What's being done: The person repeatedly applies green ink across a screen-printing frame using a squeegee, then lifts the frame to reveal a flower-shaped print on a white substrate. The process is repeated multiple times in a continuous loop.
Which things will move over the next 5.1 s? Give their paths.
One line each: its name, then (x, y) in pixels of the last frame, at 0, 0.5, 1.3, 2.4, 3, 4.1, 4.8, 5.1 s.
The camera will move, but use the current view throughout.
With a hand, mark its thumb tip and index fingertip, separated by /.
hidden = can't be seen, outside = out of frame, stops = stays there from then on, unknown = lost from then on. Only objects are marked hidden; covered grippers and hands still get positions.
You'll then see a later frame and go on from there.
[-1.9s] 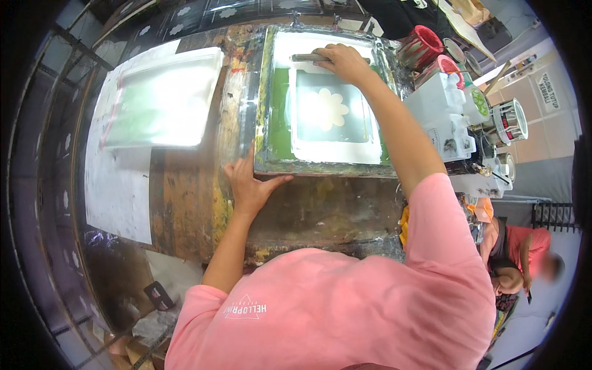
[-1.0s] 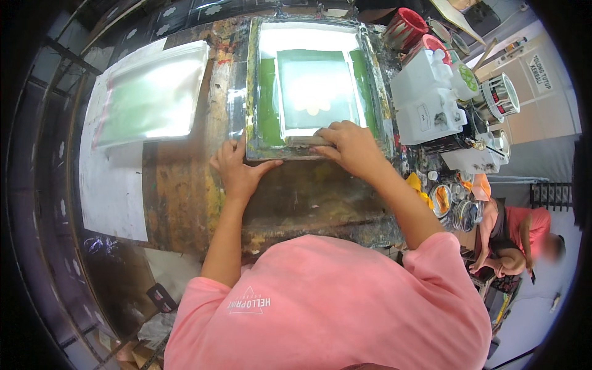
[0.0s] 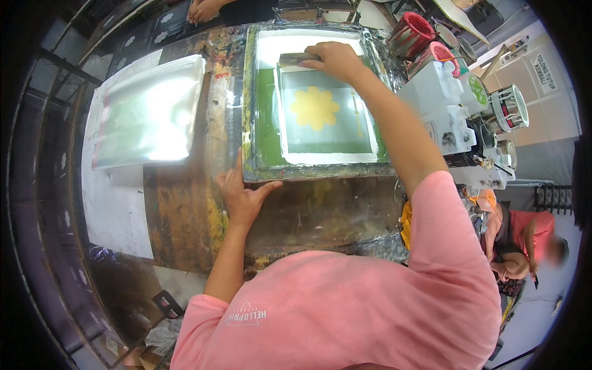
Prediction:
wooden squeegee: (304, 59) (314, 149) (341, 7) outside outside hidden (315, 155) (308, 131)
screen-printing frame: (318, 102) (318, 102) (312, 36) (310, 28) (308, 29) (317, 32) (320, 108) (318, 103)
clear plastic sheet: hidden hidden (316, 113) (144, 121) (78, 122) hidden hidden hidden
clear plastic sheet: hidden hidden hidden hidden (112, 166) (316, 119) hidden hidden
left hand: (281, 185)/(240, 149) (278, 178)/(240, 148) (287, 170)/(248, 145) (109, 150)/(87, 149) (158, 124)/(164, 118) (367, 188)/(355, 134) (280, 178)/(245, 150) (282, 186)/(248, 155)
right hand: (301, 64)/(308, 54) (316, 155)/(328, 140) (332, 0)/(359, 18) outside outside outside/(360, 2) (317, 163)/(328, 147) (310, 143)/(316, 129)

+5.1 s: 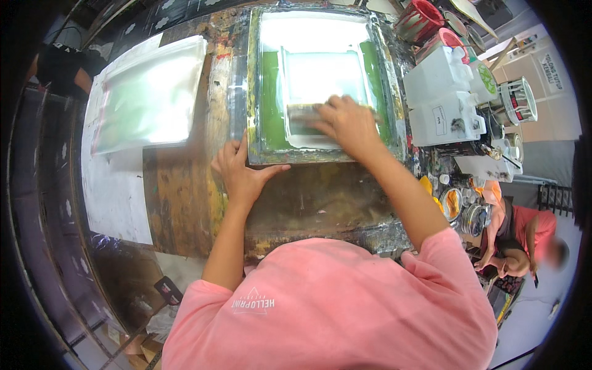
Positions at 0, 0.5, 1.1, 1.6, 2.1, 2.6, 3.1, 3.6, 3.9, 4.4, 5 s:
wooden squeegee: (313, 112) (308, 38) (321, 106) (323, 61) (323, 12) outside outside hidden hidden hidden hidden
screen-printing frame: (322, 85) (322, 85) (333, 75) (321, 7) outside outside (313, 1) outside (304, 2) (301, 9) (314, 16)
clear plastic sheet: hidden hidden hidden (331, 99) (282, 80) (132, 109) (55, 145) (55, 145) (55, 145) hidden hidden
clear plastic sheet: hidden hidden hidden hidden hidden hidden (144, 103) (197, 90) (302, 92) (317, 97) (318, 99)
left hand: (285, 169)/(250, 137) (287, 168)/(244, 131) (271, 132)/(229, 104) (294, 156)/(255, 124) (191, 90)/(172, 73) (114, 118)/(95, 116) (172, 125)/(161, 109) (254, 105)/(241, 95) (355, 165)/(341, 111) (371, 177)/(360, 121) (296, 96)/(247, 64)
right hand: (315, 125)/(321, 111) (303, 40)/(315, 34) (329, 114)/(346, 101) outside outside outside outside outside outside outside outside

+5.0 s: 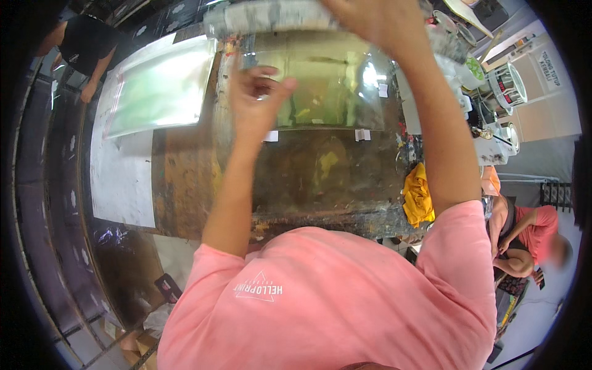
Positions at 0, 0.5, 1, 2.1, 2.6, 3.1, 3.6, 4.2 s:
wooden squeegee: hidden (318, 106) (313, 103) (319, 117) outside outside outside outside
screen-printing frame: (310, 15) (323, 77) (323, 74) (323, 74) (320, 26) outside stops
clear plastic sheet: (313, 89) (313, 89) (313, 89) (313, 89) (313, 89) (313, 69) (163, 92) (119, 87)
left hand: (294, 81)/(253, 57) (290, 148)/(253, 115) (286, 156)/(254, 121) (283, 139)/(244, 110) (282, 139)/(244, 109) (261, 83)/(238, 65) (127, 115)/(111, 109) (188, 110)/(178, 94)
right hand: outside (323, 110)/(326, 106) (317, 114)/(320, 100) (320, 124)/(333, 109) outside outside outside outside

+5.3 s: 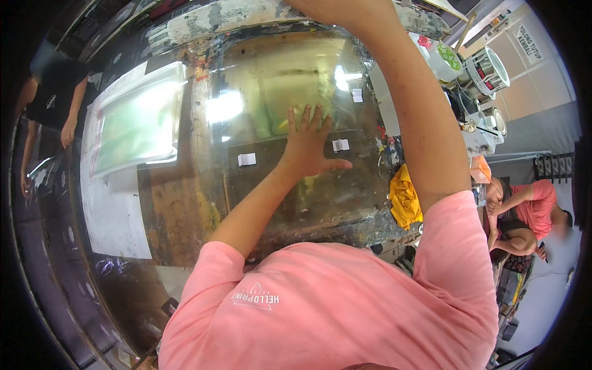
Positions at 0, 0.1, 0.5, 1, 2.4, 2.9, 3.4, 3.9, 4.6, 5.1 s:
wooden squeegee: hidden hidden hidden (278, 69) (285, 99) (276, 55) outside outside stops
screen-printing frame: (273, 13) (273, 13) (274, 15) (283, 67) (292, 87) (288, 65) (264, 21) (267, 18) (267, 16) (268, 21)
clear plastic sheet: (284, 100) (285, 101) (284, 103) (282, 130) (282, 130) (282, 130) (286, 99) (282, 97) (129, 133) (76, 178)
left hand: (347, 167)/(328, 114) (351, 170)/(332, 118) (351, 172)/(333, 124) (236, 118)/(213, 91) (265, 171)/(226, 143) (242, 124)/(187, 98) (278, 156)/(236, 131) (270, 115)/(234, 98) (102, 162)/(85, 168) (167, 147)/(166, 131)
right hand: outside outside outside (277, 74)/(300, 45) (285, 110)/(296, 98) (275, 56)/(299, 43) outside outside outside outside

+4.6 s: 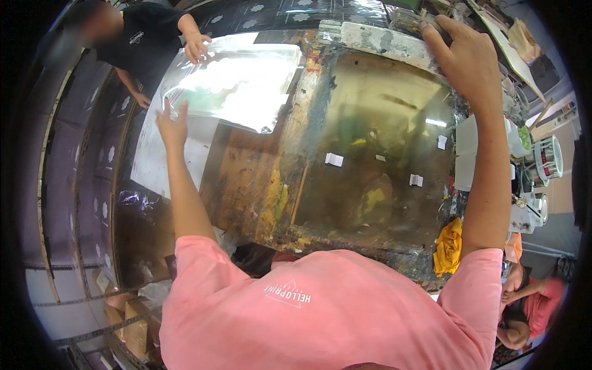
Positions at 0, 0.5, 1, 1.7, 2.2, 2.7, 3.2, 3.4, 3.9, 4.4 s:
wooden squeegee: (414, 22) (414, 24) hidden hidden hidden (382, 152) (379, 104) (383, 81) (381, 126) (404, 93)
screen-printing frame: (396, 43) (395, 47) (397, 49) (399, 46) (400, 46) (392, 117) (392, 117) (392, 117) (392, 117) (408, 99)
clear plastic sheet: (227, 88) (155, 103) (155, 103) hidden hidden hidden hidden hidden hidden hidden
clear plastic sheet: hidden (240, 87) (373, 115) (394, 124) (398, 142) stops
left hand: (185, 102)/(164, 100) (263, 117)/(268, 102) (384, 190)/(379, 140) (414, 208)/(416, 160) (411, 174)/(396, 130) (345, 173)/(317, 135) (342, 182)/(321, 144) (342, 182)/(320, 141) (343, 176)/(317, 135) (346, 122)/(302, 84)
right hand: (424, 28)/(438, 28) (422, 34)/(436, 31) (426, 31)/(444, 47) (425, 16)/(442, 36) (423, 27)/(440, 39) (386, 162)/(392, 153) (379, 112)/(386, 103) (383, 85)/(391, 82) (379, 133)/(389, 126) (405, 98)/(421, 95)

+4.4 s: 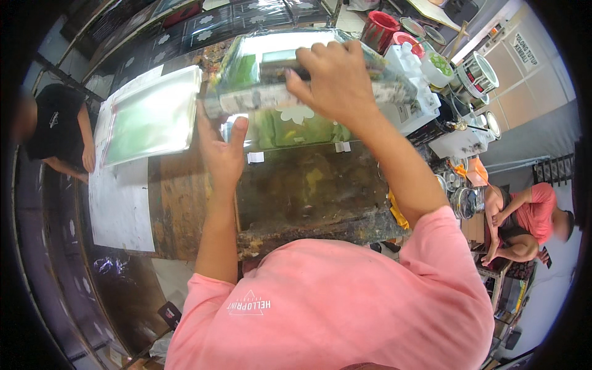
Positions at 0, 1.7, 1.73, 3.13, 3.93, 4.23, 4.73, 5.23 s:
wooden squeegee: (289, 70) (281, 4) (278, 3) hidden (295, 140) (294, 136) (283, 57) (298, 133)
screen-printing frame: (301, 74) (279, 27) (278, 27) (285, 27) (300, 98) stops
clear plastic sheet: hidden (154, 123) (151, 122) (292, 109) hidden hidden hidden hidden
left hand: (245, 118)/(200, 99) (178, 147)/(169, 134) (178, 145)/(168, 133) (350, 175)/(334, 129) (273, 167)/(240, 141) (274, 175)/(242, 148) (275, 173)/(237, 142) (272, 167)/(237, 140)
right hand: (291, 74)/(307, 65) (289, 1)/outside (289, 2)/outside outside (300, 145)/(306, 133) (298, 145)/(303, 132) (282, 64)/(292, 58) (299, 137)/(308, 123)

